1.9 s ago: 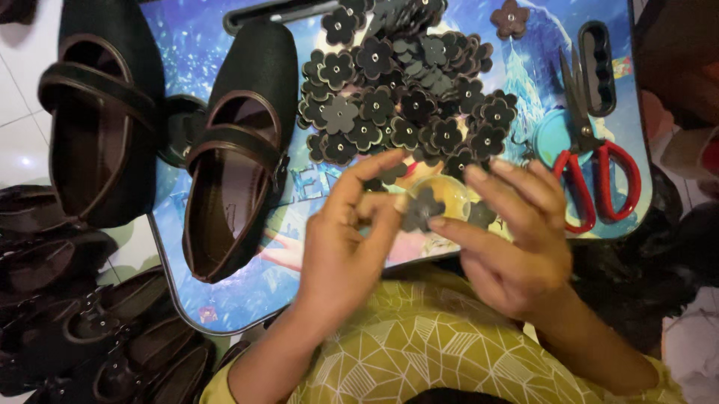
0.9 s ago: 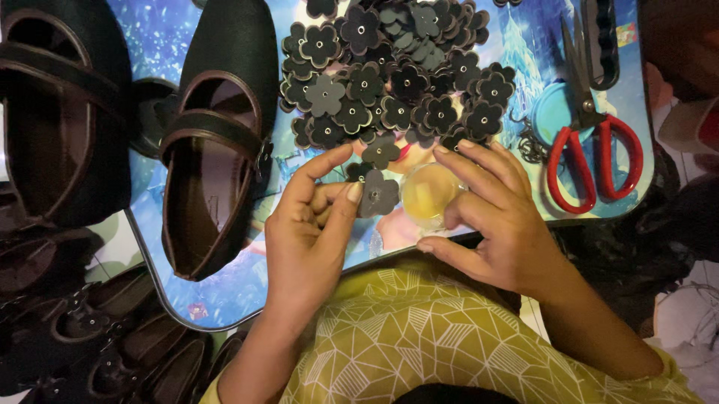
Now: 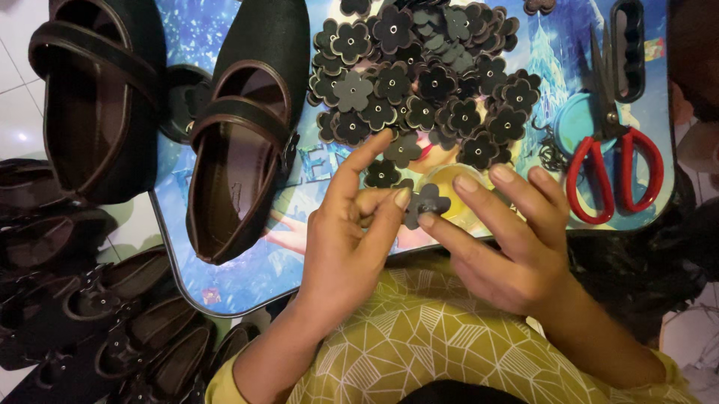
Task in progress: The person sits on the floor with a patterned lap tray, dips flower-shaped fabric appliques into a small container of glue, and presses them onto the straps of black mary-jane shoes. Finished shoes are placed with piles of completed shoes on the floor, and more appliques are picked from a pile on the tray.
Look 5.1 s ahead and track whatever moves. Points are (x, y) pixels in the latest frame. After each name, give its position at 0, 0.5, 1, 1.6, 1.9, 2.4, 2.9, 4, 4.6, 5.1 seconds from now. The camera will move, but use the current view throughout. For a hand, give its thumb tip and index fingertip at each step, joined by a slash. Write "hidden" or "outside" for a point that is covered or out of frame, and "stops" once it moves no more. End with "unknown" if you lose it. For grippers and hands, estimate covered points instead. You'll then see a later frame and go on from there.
black mary-jane shoe: (247, 123) (247, 123) (247, 123) (247, 123) (267, 122) (281, 99) (286, 107) (289, 196) stops
black flower applique: (425, 205) (421, 210) (419, 213) (453, 217) (488, 199) (524, 189) (478, 179) (348, 202) (342, 200) (339, 199)
left hand: (400, 200)/(383, 135) (399, 201)/(385, 142) (396, 199)/(383, 140) (381, 191)/(371, 131) (269, 109)/(266, 72) (333, 106)/(287, 95) (292, 155)/(281, 134) (352, 244)/(317, 211) (347, 223)/(329, 214) (341, 217)/(326, 216)
right hand: (459, 231)/(430, 218) (457, 235)/(433, 219) (496, 270)/(480, 256) (478, 208)/(522, 154) (506, 199)/(569, 128) (545, 196)/(624, 130) (509, 185)/(561, 104) (367, 190)/(334, 107) (363, 186)/(319, 109) (361, 189)/(315, 115)

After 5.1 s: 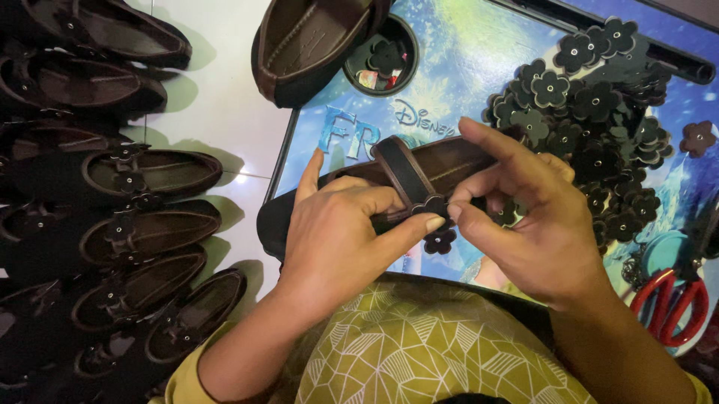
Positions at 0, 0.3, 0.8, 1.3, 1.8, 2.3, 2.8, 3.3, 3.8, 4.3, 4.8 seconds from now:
black mary-jane shoe: (395, 183) (395, 184) (385, 150) (386, 155) (383, 152) (349, 156) (341, 153) (337, 148) (370, 154) stops
black flower applique: (431, 209) (430, 211) (421, 189) (420, 195) (402, 190) (386, 186) (371, 184) (360, 184) (414, 201) stops
black flower applique: hidden hidden hidden hidden hidden hidden hidden (579, 162) (554, 189) (542, 200) (497, 186)
left hand: (435, 227)/(406, 217) (429, 230)/(403, 225) (419, 195)/(394, 191) (415, 200)/(392, 192) (397, 195)/(385, 195) (382, 193)/(358, 188) (368, 186)/(348, 179) (351, 189)/(325, 175) (523, 210)/(528, 169) (507, 210)/(521, 177) (474, 188)/(486, 156)
right hand: (459, 211)/(465, 127) (454, 220)/(464, 137) (491, 218)/(526, 115) (428, 215)/(423, 129) (405, 205)/(409, 117) (626, 188)/outside (518, 157)/(567, 72) (548, 158)/(617, 91) (545, 208)/(687, 165) (544, 237)/(690, 173) (585, 213)/(650, 156)

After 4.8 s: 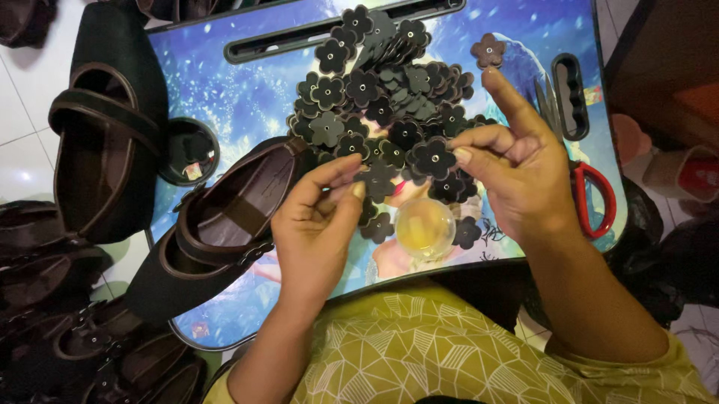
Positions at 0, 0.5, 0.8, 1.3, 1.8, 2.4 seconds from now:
black flower applique: (376, 178) (368, 199) (371, 206) (364, 206) (395, 216) (413, 229)
black flower applique: (434, 158) (409, 156) stops
left hand: (358, 192)/(352, 161) (350, 209)/(345, 189) (358, 216)/(352, 200) (352, 214)/(346, 186) (372, 223)/(373, 195) (386, 231)/(388, 199)
right hand: (464, 158)/(492, 76) (423, 268)/(426, 223) (418, 272)/(421, 223) (434, 297)/(450, 250) (474, 295)/(457, 270) (442, 258)/(417, 242)

